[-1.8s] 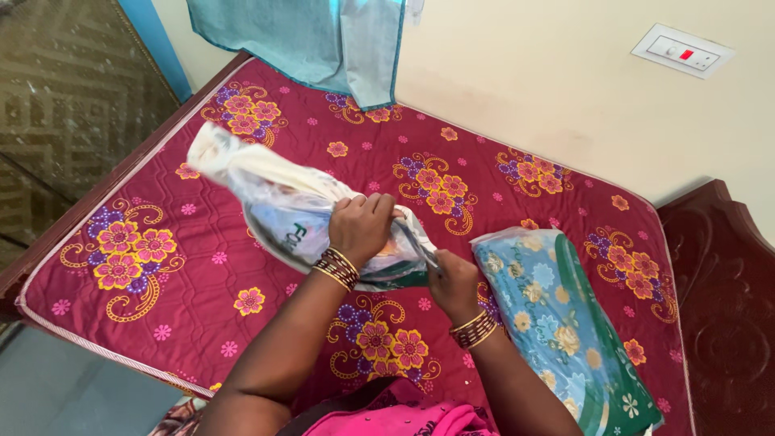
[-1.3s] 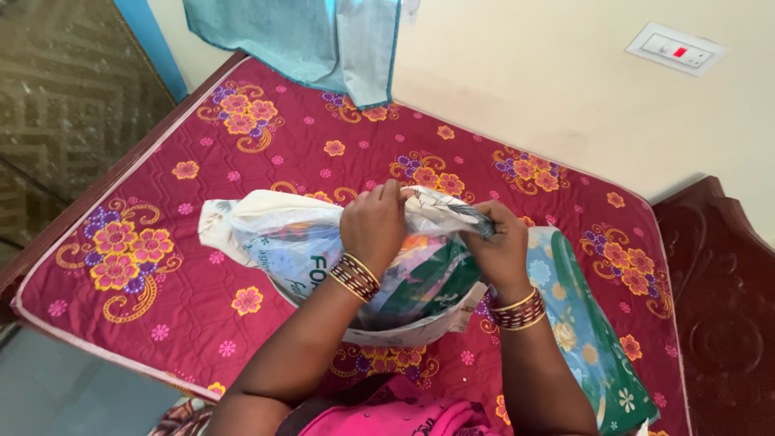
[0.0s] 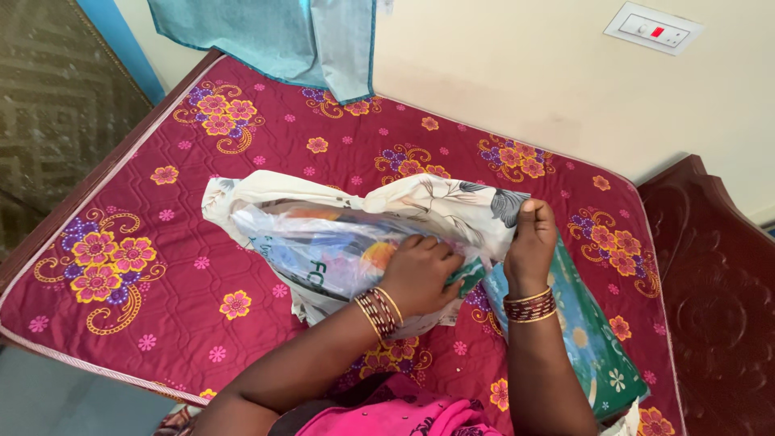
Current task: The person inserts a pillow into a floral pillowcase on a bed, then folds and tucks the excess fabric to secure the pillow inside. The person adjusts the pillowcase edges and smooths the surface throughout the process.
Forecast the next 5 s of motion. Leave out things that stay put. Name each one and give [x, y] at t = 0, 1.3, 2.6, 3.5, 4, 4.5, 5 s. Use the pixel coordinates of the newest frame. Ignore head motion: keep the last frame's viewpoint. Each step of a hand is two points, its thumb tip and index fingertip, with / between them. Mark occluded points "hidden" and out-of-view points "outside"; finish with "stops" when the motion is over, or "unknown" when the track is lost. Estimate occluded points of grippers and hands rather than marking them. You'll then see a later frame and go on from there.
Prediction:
white floral pillowcase: [369, 201] [368, 208] [361, 205] [348, 191] [346, 196] [357, 188] [361, 184]
plastic-wrapped colorful pillow: [354, 254] [356, 261] [349, 268] [345, 261] [347, 256] [347, 242] [347, 240]
left hand: [461, 285]/[457, 264] [455, 309]/[458, 282] [452, 321]/[456, 296] [451, 308]/[449, 282] [446, 254]/[428, 245] [432, 251]/[437, 243] [431, 248]/[439, 241]
right hand: [528, 203]/[520, 207] [466, 273]/[460, 244] [446, 206]/[451, 203] [439, 181]/[444, 182] [436, 196]/[436, 193] [451, 199]/[456, 195] [447, 238]/[460, 223]

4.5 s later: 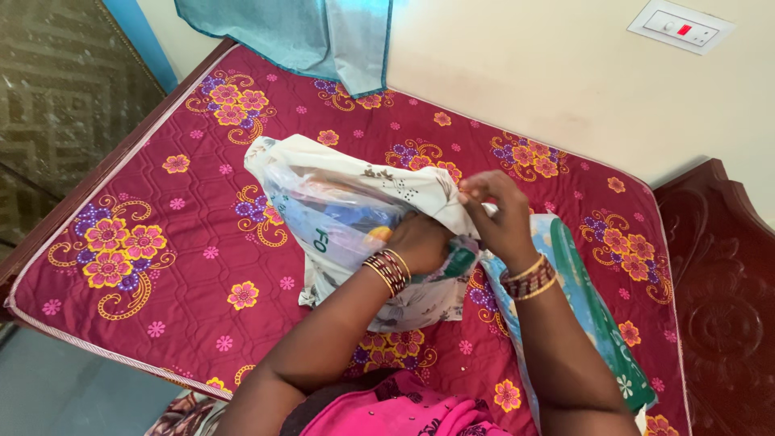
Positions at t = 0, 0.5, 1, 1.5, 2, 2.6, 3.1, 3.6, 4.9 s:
white floral pillowcase: [369, 182] [373, 178] [378, 174] [388, 183] [386, 189] [390, 184] [385, 175] [393, 183] [396, 197]
left hand: [443, 248]/[448, 239] [442, 244]/[451, 238] [463, 270]/[461, 234] [450, 235]/[450, 225] [457, 261]/[465, 237] [433, 251]/[432, 236] [423, 221]/[430, 201] [430, 226]/[434, 211] [392, 241]/[400, 228]
right hand: [465, 196]/[470, 191] [459, 234]/[472, 219] [467, 242]/[476, 229] [460, 262]/[473, 258] [460, 253]/[473, 231] [472, 252]/[478, 238] [465, 243]/[467, 236] [433, 253]/[432, 243] [436, 245]/[435, 233]

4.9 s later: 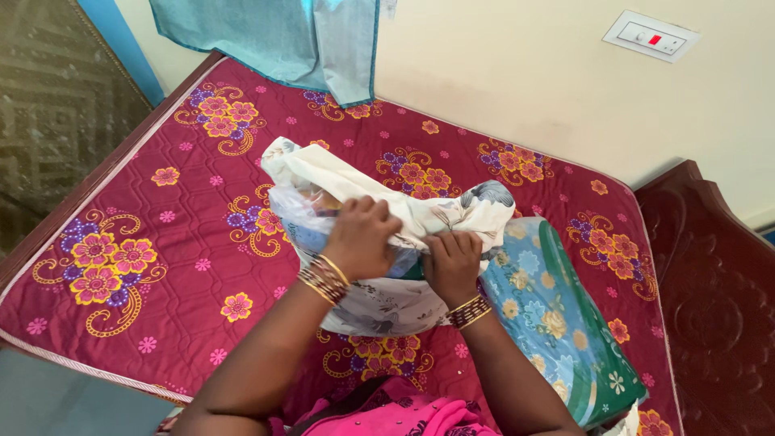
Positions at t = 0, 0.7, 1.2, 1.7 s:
plastic-wrapped colorful pillow: [361, 245] [372, 250] [373, 246] [384, 248]
left hand: [384, 247]/[391, 234] [386, 232]/[388, 230] [363, 233]/[347, 208] [370, 245]/[366, 224]
right hand: [428, 250]/[426, 239] [399, 243]/[405, 231] [415, 238]/[422, 234] [417, 227]/[412, 210]

